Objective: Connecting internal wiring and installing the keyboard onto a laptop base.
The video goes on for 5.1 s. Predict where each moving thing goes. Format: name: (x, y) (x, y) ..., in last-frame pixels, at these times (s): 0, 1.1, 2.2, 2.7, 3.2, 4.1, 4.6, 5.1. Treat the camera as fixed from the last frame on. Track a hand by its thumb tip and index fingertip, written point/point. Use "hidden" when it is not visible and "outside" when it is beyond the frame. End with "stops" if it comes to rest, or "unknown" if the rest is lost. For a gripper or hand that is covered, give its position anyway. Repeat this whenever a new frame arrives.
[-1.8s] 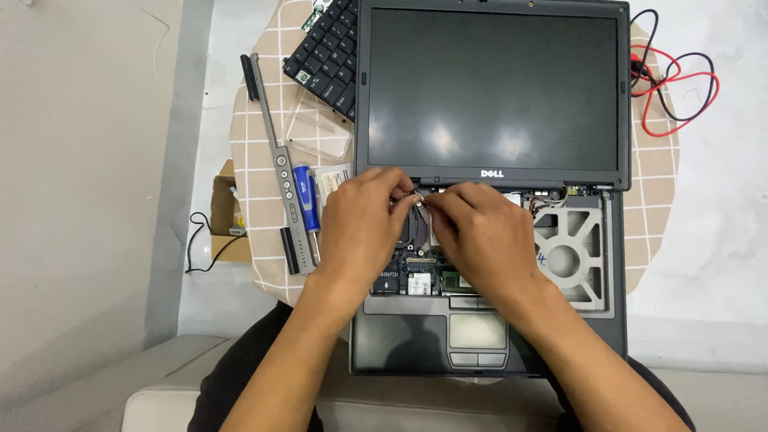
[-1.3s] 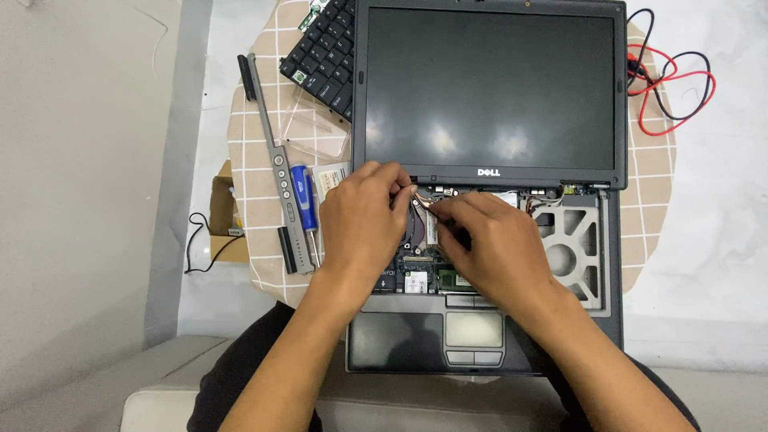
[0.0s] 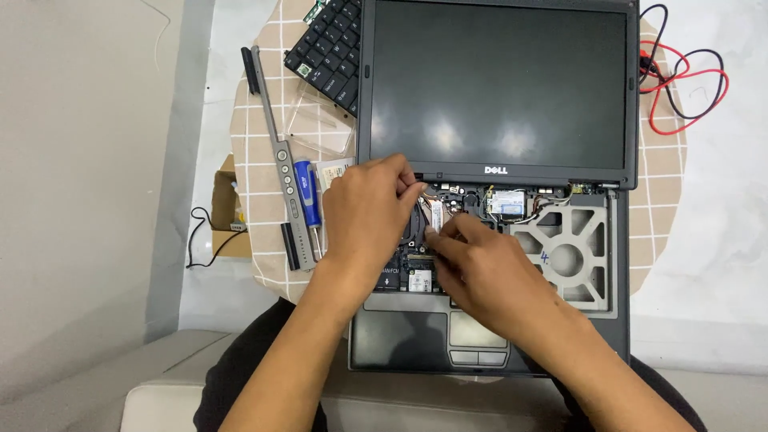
thin internal laptop wires: (427, 214) (426, 214) (426, 211) (425, 213) (424, 213) (424, 212) (422, 213) (419, 227)
left hand: (416, 190)/(411, 190) (403, 195)/(413, 194) (398, 200)/(407, 191) (391, 198)/(401, 186) (402, 202)/(411, 193) (413, 202)/(419, 196) (404, 199)/(401, 199) (396, 241)/(399, 237)
right hand: (443, 262)/(432, 250) (431, 258)/(424, 247) (442, 249)/(442, 249) (433, 253)/(431, 260) (426, 264)/(415, 266) (418, 269)/(410, 269) (419, 268)/(411, 270) (453, 219)/(445, 214)

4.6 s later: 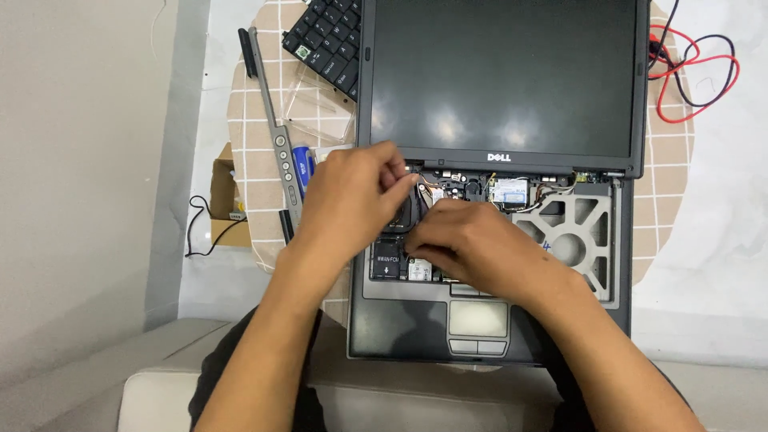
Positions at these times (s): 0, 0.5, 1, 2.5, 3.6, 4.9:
thin internal laptop wires: (424, 198) (420, 213) (428, 208) (423, 212) (433, 185) (437, 176)
left hand: (405, 184)/(403, 184) (398, 227)/(401, 223) (414, 225)/(415, 228) (392, 252)/(389, 254) (416, 196)/(423, 169) (430, 170)/(429, 151)
right hand: (420, 254)/(413, 256) (455, 204)/(448, 198) (455, 204)/(447, 199) (441, 218)/(437, 213) (452, 191)/(448, 185) (447, 194)/(440, 184)

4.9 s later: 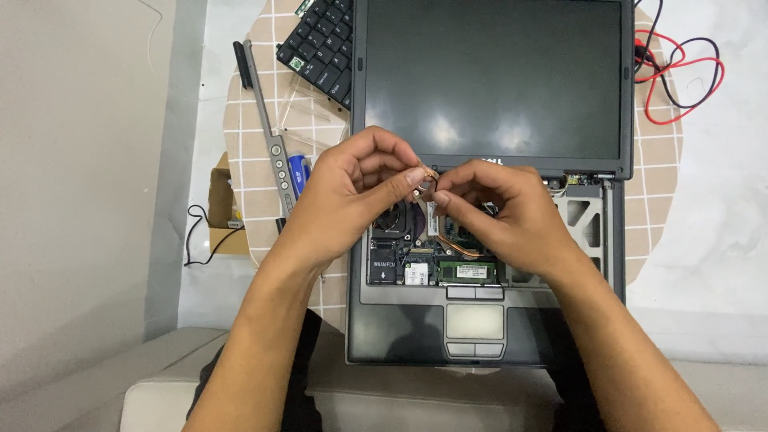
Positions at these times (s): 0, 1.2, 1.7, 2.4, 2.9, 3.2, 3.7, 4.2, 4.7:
thin internal laptop wires: (428, 184) (427, 208) (415, 201) (414, 198) (411, 228) (414, 227) (414, 222) (421, 214) (410, 225)
left hand: (420, 178)/(420, 159) (345, 172)/(334, 158) (340, 130)/(332, 117) (405, 195)/(409, 191) (407, 237)/(407, 234) (416, 257)/(414, 252) (414, 246)/(415, 246) (424, 217)/(420, 224) (416, 256)/(412, 260)
right hand: (439, 200)/(432, 190) (439, 222)/(437, 205) (425, 209)/(418, 203) (419, 192)/(415, 189) (420, 233)/(413, 229) (426, 248)/(418, 247) (426, 239)/(427, 236) (436, 214)/(429, 209) (422, 250)/(421, 250)

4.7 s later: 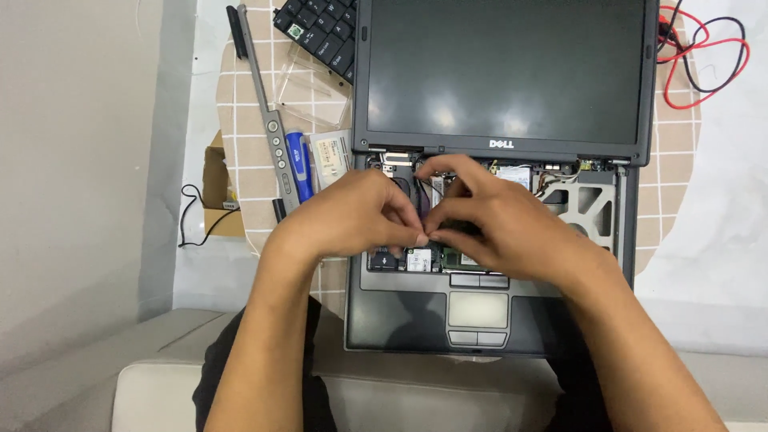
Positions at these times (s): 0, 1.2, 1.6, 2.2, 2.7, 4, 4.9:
thin internal laptop wires: (421, 210) (416, 189) (416, 190) (414, 202) (418, 190) (425, 203) hidden
left hand: (427, 242)/(422, 246) (419, 147)/(412, 164) (429, 144)/(421, 161) (403, 142)/(409, 143) (404, 140)/(406, 140) (407, 185)/(403, 178) (456, 202)/(481, 185)
right hand: (434, 236)/(432, 236) (415, 236)/(416, 244) (412, 242)/(400, 247) (411, 254)/(404, 234) (420, 240)/(418, 240) (494, 210)/(482, 199) (519, 210)/(508, 194)

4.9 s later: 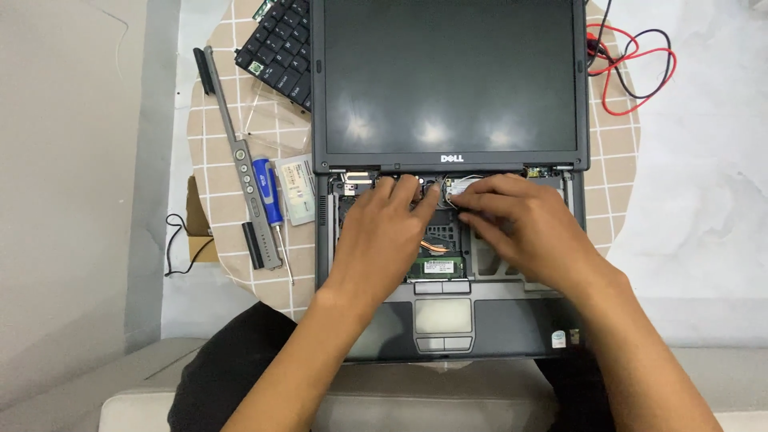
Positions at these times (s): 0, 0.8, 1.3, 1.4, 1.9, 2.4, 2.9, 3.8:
black laptop keyboard: (286, 50) (286, 50) outside outside outside (350, 8) (445, 224) (451, 212)
left hand: (411, 214)/(432, 196) (264, 47)/(240, 13) (260, 21)/(260, 32) (248, 11)/(253, 23) outside outside (309, 201)/(305, 166) (329, 220)/(314, 183)
right hand: (466, 217)/(455, 203) (491, 185)/(485, 156) (531, 169)/(527, 146) (530, 170)/(526, 148) (532, 169)/(527, 148) (669, 133)/(596, 113) (589, 213)/(574, 196) (583, 205)/(580, 205)

